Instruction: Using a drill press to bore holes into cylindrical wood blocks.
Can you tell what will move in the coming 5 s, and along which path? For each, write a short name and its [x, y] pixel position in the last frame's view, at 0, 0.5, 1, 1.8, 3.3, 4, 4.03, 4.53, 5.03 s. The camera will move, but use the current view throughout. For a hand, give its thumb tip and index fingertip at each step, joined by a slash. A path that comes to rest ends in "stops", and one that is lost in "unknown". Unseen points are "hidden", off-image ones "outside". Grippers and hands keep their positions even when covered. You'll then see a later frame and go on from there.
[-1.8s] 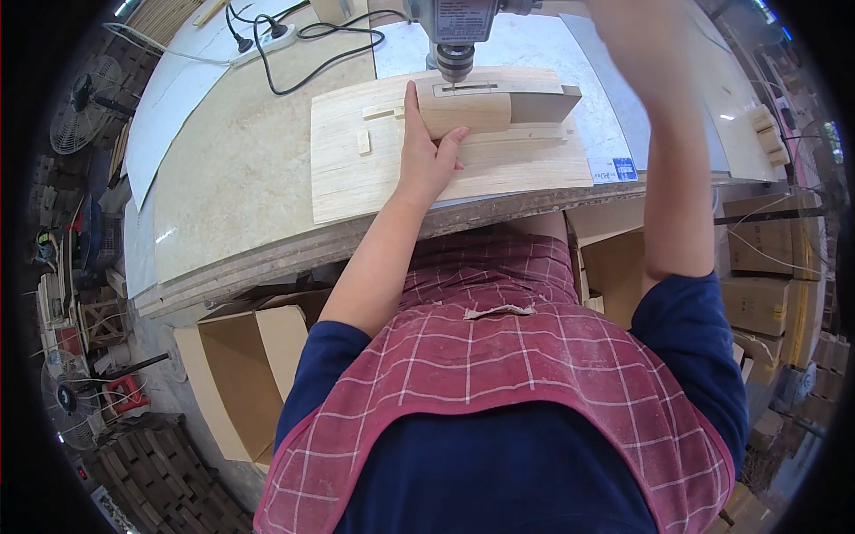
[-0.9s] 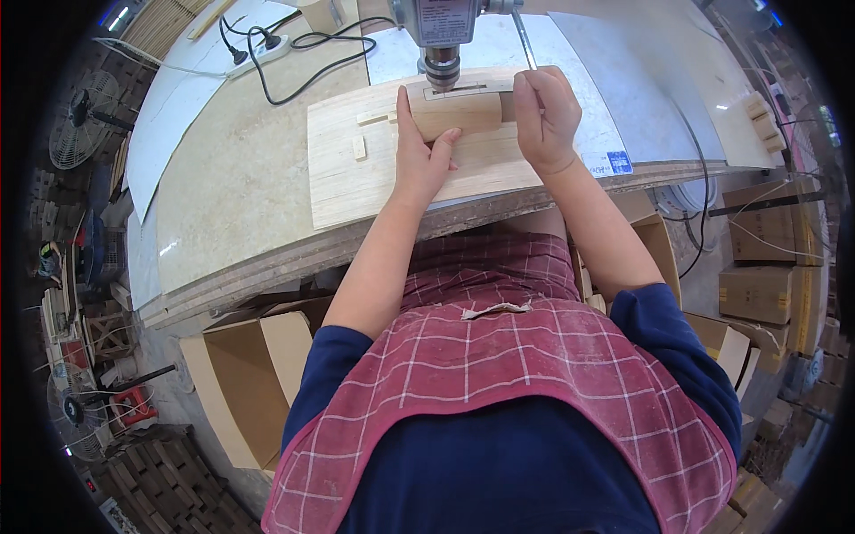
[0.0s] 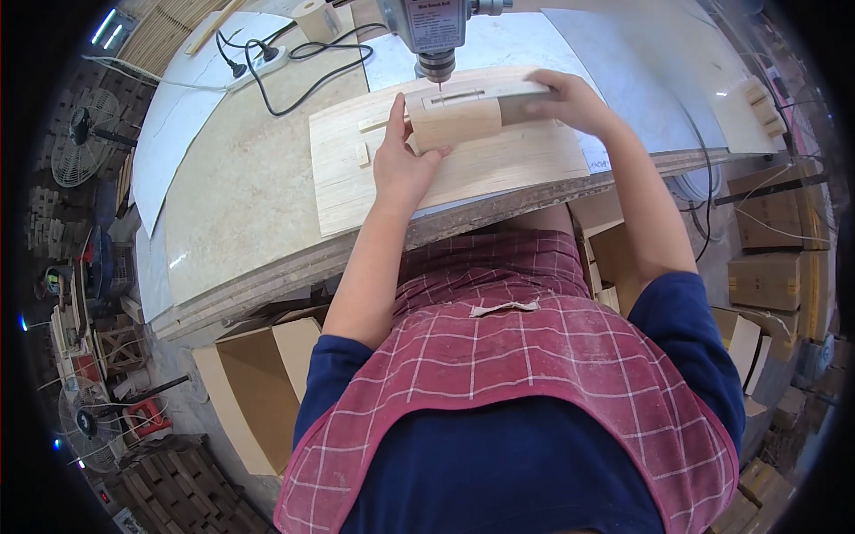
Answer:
cylindrical wood block: [456, 120] [383, 243] [407, 242] [446, 134] [423, 123] [424, 122] [423, 122] stops
wooden jig with slotted metal guide: [521, 108] [546, 229] [533, 223] [510, 123] [491, 109] [495, 108] [494, 108] stops
drill press feed lever: hidden hidden hidden hidden [519, 3] [518, 16] [516, 17] [517, 41] [509, 1]
left hand: [442, 149]/[396, 97] [368, 265]/[324, 205] [376, 227]/[363, 212] [399, 128]/[391, 120] [431, 144]/[371, 110] stops
right hand: [528, 108]/[528, 87] [612, 210]/[607, 191] [585, 217]/[583, 196] [525, 118]/[527, 99] outside [536, 35]/[528, 27] [533, 41]/[528, 33] [514, 79]/[513, 76] outside

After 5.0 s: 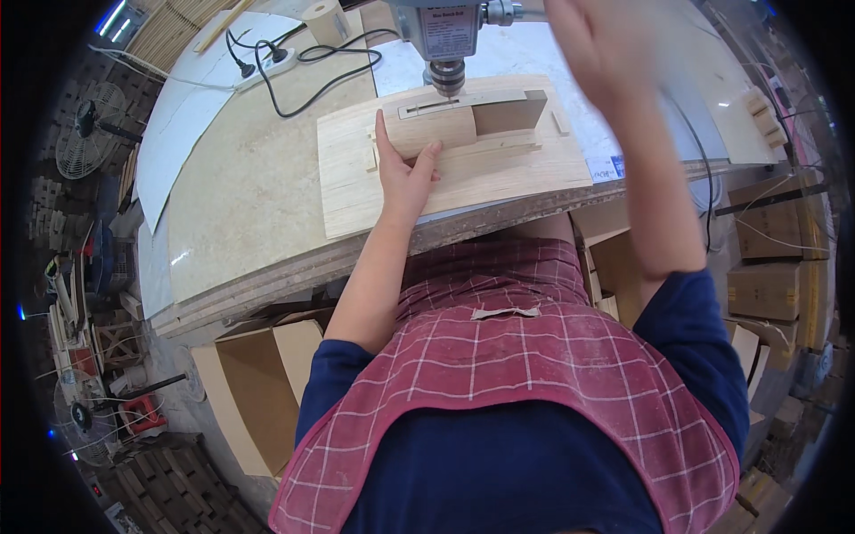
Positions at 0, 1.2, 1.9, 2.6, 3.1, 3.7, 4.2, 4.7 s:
cylindrical wood block: [430, 127] [466, 120] [468, 119] [461, 159] [392, 240] [429, 240] [454, 178] [452, 122]
wooden jig with slotted metal guide: [501, 116] [518, 115] [536, 114] [534, 152] [525, 225] [529, 227] [525, 169] [514, 116]
drill press feed lever: [533, 12] [535, 52] hidden hidden hidden hidden hidden hidden
left hand: [443, 146]/[385, 111] [470, 140]/[414, 106] [469, 144]/[414, 103] [444, 193]/[403, 128] [360, 222]/[350, 208] [375, 214]/[392, 214] [396, 153]/[408, 145] [456, 144]/[404, 109]
right hand: [562, 1]/[567, 8] [530, 89]/[531, 90] outside [548, 149]/[550, 128] [574, 216]/[575, 200] [570, 221]/[569, 202] [543, 166]/[545, 148] [527, 108]/[530, 92]

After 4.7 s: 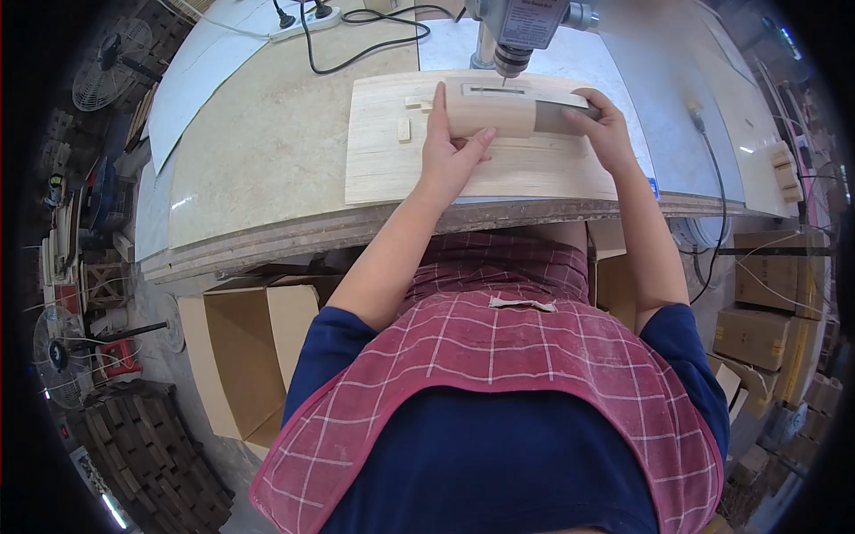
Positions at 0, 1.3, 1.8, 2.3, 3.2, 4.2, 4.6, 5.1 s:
cylindrical wood block: [490, 112] [473, 109] [472, 109] [472, 108] [498, 111] [506, 110] [505, 111] [502, 116]
wooden jig with slotted metal guide: [552, 117] [546, 114] [545, 113] [541, 114] [567, 117] [558, 114] [575, 117] [568, 120]
left hand: [492, 135]/[442, 90] [480, 136]/[427, 87] [478, 133]/[423, 88] [480, 135]/[425, 86] [504, 135]/[454, 88] [506, 134]/[455, 86] [502, 138]/[454, 86] [484, 146]/[452, 79]
right hand: [565, 111]/[569, 97] [648, 5]/[655, 29] [596, 80]/[596, 75] [580, 94]/[580, 94] [643, 8]/[645, 29] [583, 94]/[584, 92] outside [577, 115]/[580, 97]

